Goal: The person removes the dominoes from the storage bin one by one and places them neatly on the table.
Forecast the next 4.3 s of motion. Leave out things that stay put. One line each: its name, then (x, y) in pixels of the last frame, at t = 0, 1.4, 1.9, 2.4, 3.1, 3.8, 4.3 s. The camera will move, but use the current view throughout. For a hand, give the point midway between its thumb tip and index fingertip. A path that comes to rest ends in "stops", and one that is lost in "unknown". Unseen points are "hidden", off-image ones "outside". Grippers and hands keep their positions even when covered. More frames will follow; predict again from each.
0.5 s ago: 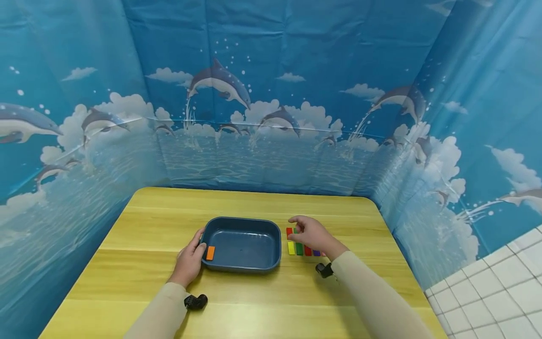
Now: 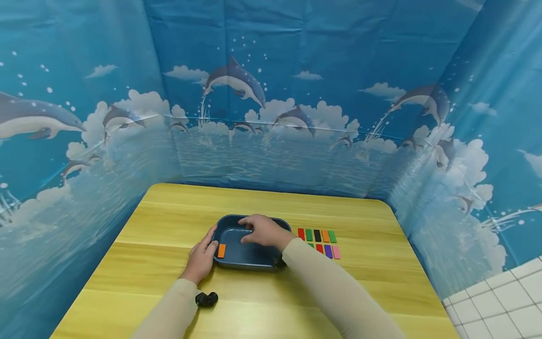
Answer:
orange domino: (222, 250) (222, 248) (224, 247) (225, 245) (230, 236) (293, 227) (306, 264)
right hand: (249, 232) (231, 250) (233, 249) (234, 247) (239, 238) (299, 229) (316, 268)

